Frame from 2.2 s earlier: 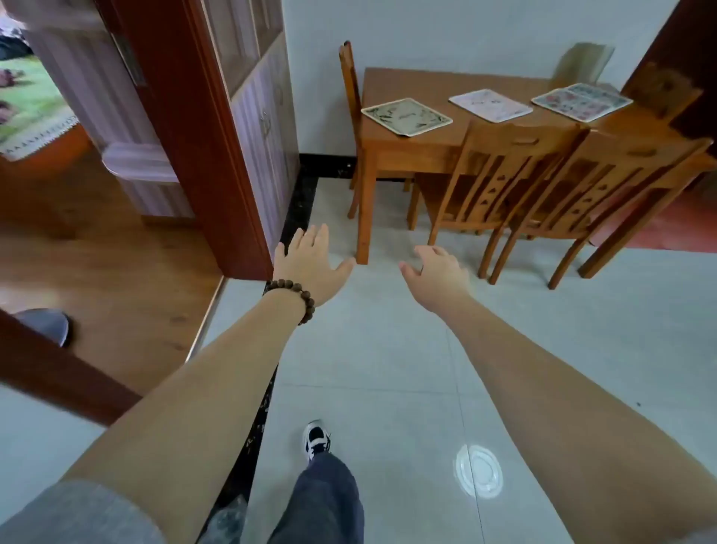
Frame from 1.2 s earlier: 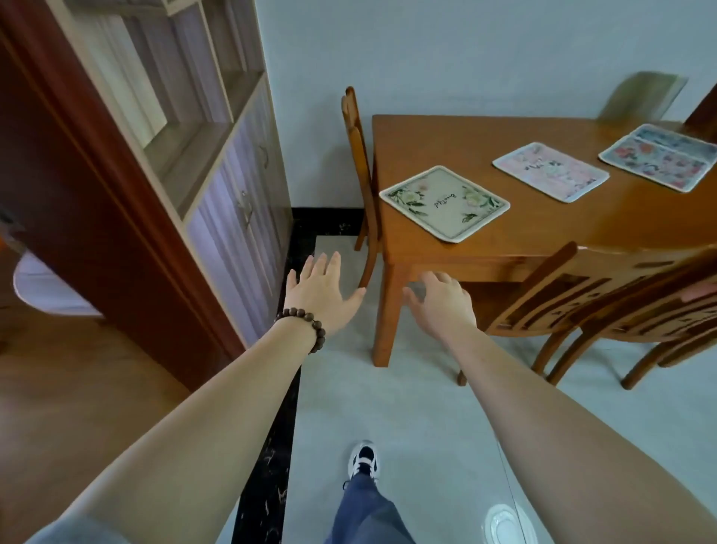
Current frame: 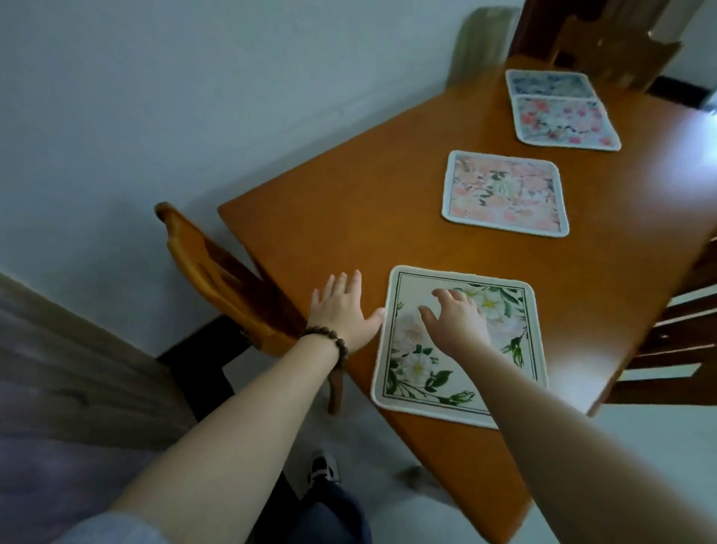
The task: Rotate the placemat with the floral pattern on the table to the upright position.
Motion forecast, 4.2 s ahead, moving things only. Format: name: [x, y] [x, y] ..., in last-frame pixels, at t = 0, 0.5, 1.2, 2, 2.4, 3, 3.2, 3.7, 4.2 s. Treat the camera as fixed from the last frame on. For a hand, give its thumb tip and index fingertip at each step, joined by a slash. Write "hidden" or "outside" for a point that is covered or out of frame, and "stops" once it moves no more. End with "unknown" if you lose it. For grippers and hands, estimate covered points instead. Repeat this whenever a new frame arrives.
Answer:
white floral placemat with 'Beautiful' lettering: [459, 342] [459, 342] [456, 339] [360, 270] [324, 244] [326, 246] [329, 241] [337, 237] [330, 239]
left hand: [381, 304]/[356, 267] [412, 292]/[405, 254] [431, 310]/[423, 267] [333, 251]/[323, 229] [292, 227]/[287, 208] [302, 215]/[304, 194] [298, 222]/[300, 199] [285, 233]/[289, 204] [265, 263]/[287, 221]
right hand: [421, 303]/[436, 288] [466, 309]/[488, 303] [499, 377]/[542, 379] [394, 286]/[420, 274] [358, 256]/[384, 247] [331, 265]/[366, 267] [343, 257]/[374, 257] [353, 248]/[389, 246] [297, 272]/[346, 263]

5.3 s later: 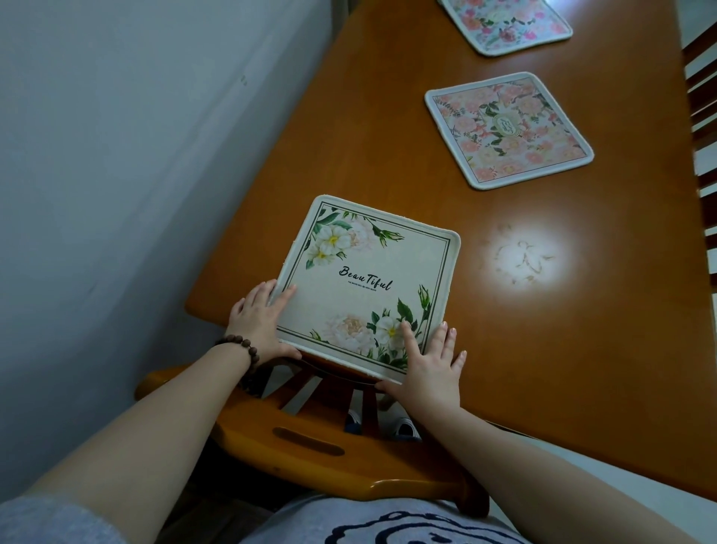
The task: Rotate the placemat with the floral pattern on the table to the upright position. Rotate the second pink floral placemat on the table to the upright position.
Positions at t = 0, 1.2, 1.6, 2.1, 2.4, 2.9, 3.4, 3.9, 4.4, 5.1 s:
left hand: [304, 351]/[292, 281] [476, 306]/[457, 266] [595, 340]/[571, 292] outside outside outside outside/[683, 138] [660, 153]/[622, 152] [634, 146]/[604, 153] [519, 145]/[486, 148]
right hand: [377, 376]/[406, 315] [511, 348]/[547, 323] [625, 377]/[659, 353] outside outside outside outside [675, 122]/[655, 100] [628, 115]/[600, 100] [529, 101]/[502, 85]

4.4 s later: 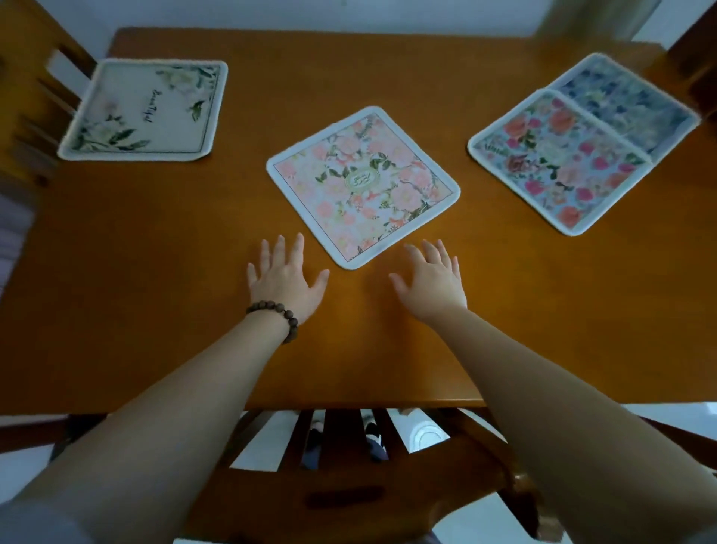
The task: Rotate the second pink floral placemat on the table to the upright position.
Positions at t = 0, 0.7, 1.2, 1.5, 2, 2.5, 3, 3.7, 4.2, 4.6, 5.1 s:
pink floral placemat: [363, 179] [362, 181] [361, 193] [354, 229] [340, 268] [335, 259] [332, 240] [335, 242] [320, 268] [319, 269] [331, 298]
left hand: [325, 266]/[297, 229] [331, 189]/[311, 159] [322, 183]/[302, 158] [313, 221]/[289, 196] [342, 329]/[300, 273] [301, 335]/[279, 283] [297, 292]/[251, 255] [332, 304]/[300, 263] [288, 268]/[269, 230] [285, 321]/[254, 267] [287, 411]/[271, 313]
right hand: [392, 270]/[408, 240] [399, 189]/[416, 163] [395, 192]/[418, 168] [391, 229]/[413, 200] [377, 281]/[408, 254] [364, 315]/[397, 289] [371, 252]/[395, 219] [374, 235]/[390, 206] [356, 326]/[383, 295] [354, 302]/[389, 266] [361, 354]/[395, 301]

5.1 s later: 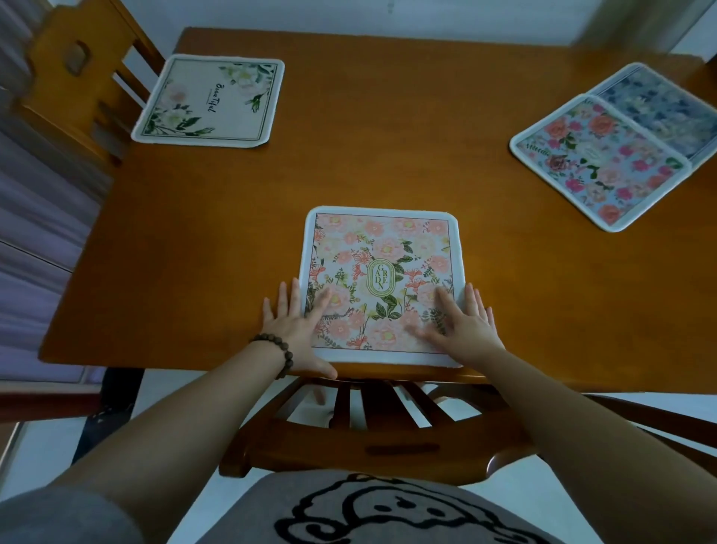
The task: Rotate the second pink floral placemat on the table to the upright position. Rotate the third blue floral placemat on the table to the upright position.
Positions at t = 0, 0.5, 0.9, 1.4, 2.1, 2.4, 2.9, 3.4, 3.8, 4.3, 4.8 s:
left hand: [340, 377]/[326, 286] [340, 384]/[321, 293] [337, 381]/[320, 299] [336, 382]/[316, 298] [473, 316]/[464, 265] [574, 346]/[566, 289] [705, 388]/[675, 320] [699, 373]/[658, 310] [657, 290]/[621, 242] [590, 208]/[562, 174] [564, 153]/[528, 129]
right hand: [413, 326]/[442, 283] [416, 384]/[436, 308] [409, 375]/[431, 314] [408, 374]/[431, 311] [546, 323]/[579, 300] [680, 365]/outside outside outside outside [678, 210]/[691, 189] [640, 161]/[657, 142]

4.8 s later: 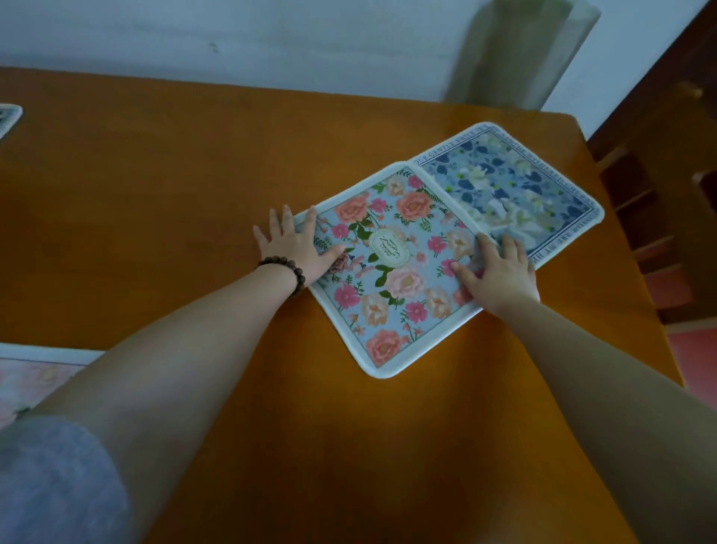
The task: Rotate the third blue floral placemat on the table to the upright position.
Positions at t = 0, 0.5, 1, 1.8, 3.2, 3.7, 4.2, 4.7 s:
light blue placemat with pink roses: [390, 248] [380, 297] [357, 462] [341, 510] [341, 488] [342, 477] [343, 482] [335, 485]
left hand: [346, 245]/[312, 207] [327, 293]/[297, 256] [278, 468]/[247, 407] [303, 495]/[272, 420] [276, 484]/[272, 398] [281, 472]/[276, 381] outside/[234, 460] outside/[209, 541]
right hand: [453, 260]/[484, 231] [448, 313]/[475, 284] [443, 499]/[474, 445] outside/[474, 540] outside outside [408, 535]/[456, 471] [396, 487]/[425, 404]

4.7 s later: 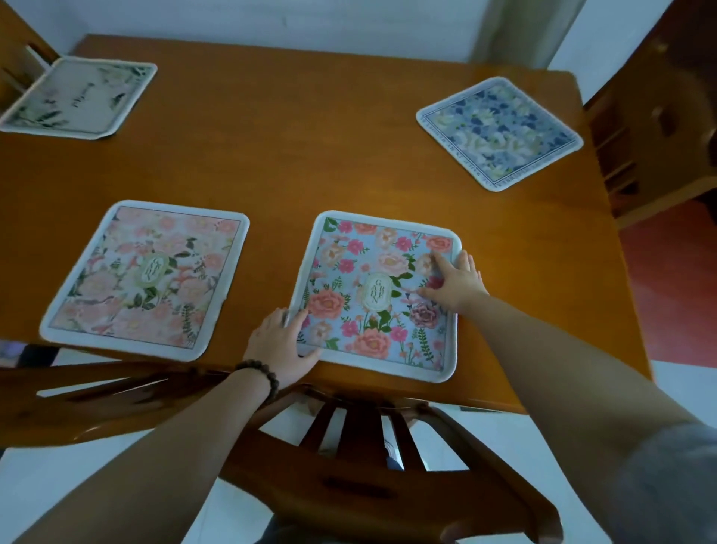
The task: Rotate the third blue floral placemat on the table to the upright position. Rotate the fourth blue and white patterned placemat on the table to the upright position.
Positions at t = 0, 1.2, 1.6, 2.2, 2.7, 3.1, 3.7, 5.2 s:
light blue placemat with pink roses: [376, 292] [380, 302] [382, 303] [392, 304] [390, 306] [387, 298] stops
left hand: [322, 344]/[305, 305] [332, 388]/[315, 316] [333, 386]/[319, 316] [340, 386]/[325, 318] [342, 385]/[327, 319] [377, 342]/[360, 288] [563, 363]/[548, 298] [714, 144]/[647, 135]
right hand: [415, 288]/[436, 248] [409, 394]/[436, 335] [411, 394]/[441, 335] [420, 393]/[449, 335] [415, 396]/[450, 334] [455, 374]/[502, 332] [660, 400]/[702, 374] outside

